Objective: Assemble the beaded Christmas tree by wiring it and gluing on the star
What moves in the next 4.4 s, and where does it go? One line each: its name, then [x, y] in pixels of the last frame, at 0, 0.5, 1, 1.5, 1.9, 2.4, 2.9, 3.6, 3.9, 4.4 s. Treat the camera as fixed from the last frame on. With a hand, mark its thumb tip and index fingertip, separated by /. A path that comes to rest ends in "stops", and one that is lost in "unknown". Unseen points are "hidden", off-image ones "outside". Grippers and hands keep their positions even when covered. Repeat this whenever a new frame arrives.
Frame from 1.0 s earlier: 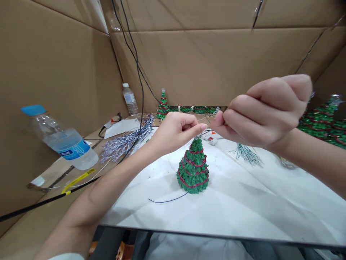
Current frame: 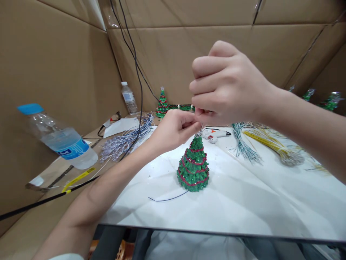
wooden-handled awl: [210, 126] [210, 124] [214, 127] [214, 127] [213, 128] [213, 129] [232, 128] [224, 128] [217, 131] [213, 130]
left hand: [200, 125]/[192, 138] [219, 127]/[194, 139] [216, 125]/[197, 138] [214, 123]/[196, 137] [207, 124]/[196, 137] [208, 124]/[196, 137] [208, 124]/[196, 137] [209, 125]/[197, 137] [208, 125]/[196, 137] [211, 125]/[196, 137]
right hand: [188, 97]/[216, 104] [215, 96]/[240, 108] [222, 105]/[244, 120] [230, 106]/[243, 122] [228, 113]/[240, 130] [216, 116]/[228, 131] [224, 123]/[243, 134] [223, 113]/[247, 136] [225, 109]/[249, 138] [214, 110]/[245, 130]

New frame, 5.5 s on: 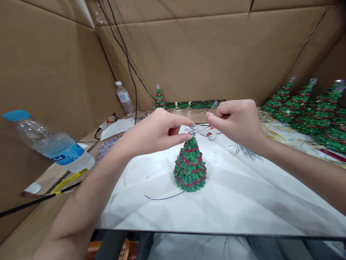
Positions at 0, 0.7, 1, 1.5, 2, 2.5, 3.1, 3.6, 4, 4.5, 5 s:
wooden-handled awl: [210, 126] [207, 131] [223, 129] [228, 123] [226, 120] [230, 117] [235, 117] [238, 119] stops
left hand: [190, 137]/[194, 135] [190, 135]/[182, 146] [191, 140]/[179, 145] [189, 134]/[180, 141] [192, 132]/[182, 142] [189, 129]/[189, 129] [186, 130]/[185, 134] [186, 133]/[185, 137] [184, 134]/[185, 138] [183, 134]/[183, 140] [181, 135]/[181, 141]
right hand: [210, 116]/[225, 126] [206, 133]/[211, 134] [218, 139]/[221, 134] [210, 130]/[226, 130] [208, 129]/[224, 129] [211, 128]/[226, 128] [215, 128]/[227, 129] [217, 127]/[229, 128] stops

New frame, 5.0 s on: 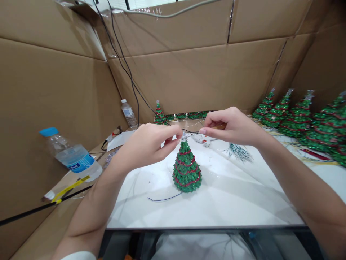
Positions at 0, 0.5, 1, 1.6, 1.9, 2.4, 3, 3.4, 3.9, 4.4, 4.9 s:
wooden-handled awl: [214, 128] [217, 123] [218, 121] [218, 123] [215, 127] [214, 129] [214, 129] [215, 127] [214, 130] stops
left hand: [175, 140]/[175, 145] [165, 127]/[164, 131] [152, 136]/[153, 137] [156, 137]/[151, 141] [173, 133]/[167, 139] [183, 136]/[182, 139] stops
right hand: [201, 133]/[211, 135] [205, 125]/[217, 128] [206, 124]/[219, 127] [204, 128]/[216, 132] [204, 132]/[212, 133] [202, 133]/[211, 135] [202, 134]/[212, 135] [202, 133]/[213, 134] [202, 136]/[218, 136] [202, 132]/[214, 134] [201, 135]/[212, 137]

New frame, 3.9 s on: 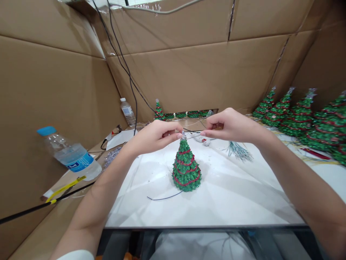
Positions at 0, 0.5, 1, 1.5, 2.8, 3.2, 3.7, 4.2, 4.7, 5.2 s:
right hand: [201, 135]/[218, 135] [202, 132]/[214, 134] [200, 134]/[212, 136] stops

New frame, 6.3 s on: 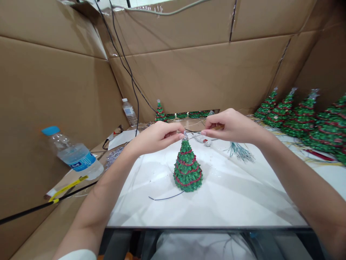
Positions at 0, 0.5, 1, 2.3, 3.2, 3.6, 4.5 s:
wooden-handled awl: [214, 129] [217, 127] [229, 142] [217, 161] stops
left hand: [184, 136]/[182, 140] [187, 139]/[182, 144] [189, 138]/[177, 147] [188, 138]/[179, 144] stops
right hand: [202, 134]/[212, 135] [205, 132]/[216, 134] [219, 142]/[234, 144] [231, 143]/[230, 140] [252, 158]/[250, 156] [244, 147]/[243, 151] [239, 127]/[236, 131]

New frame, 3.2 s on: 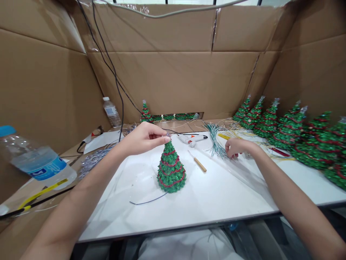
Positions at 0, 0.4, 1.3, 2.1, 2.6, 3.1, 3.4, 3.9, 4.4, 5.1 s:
right hand: [230, 158]/[229, 156] [223, 148]/[223, 151] [218, 129]/[217, 133] [218, 131]/[216, 130] [227, 130]/[225, 129] [226, 150]/[227, 152] [225, 157]/[229, 158] [228, 148]/[228, 151] [230, 149]/[229, 150] [230, 145]/[228, 146]

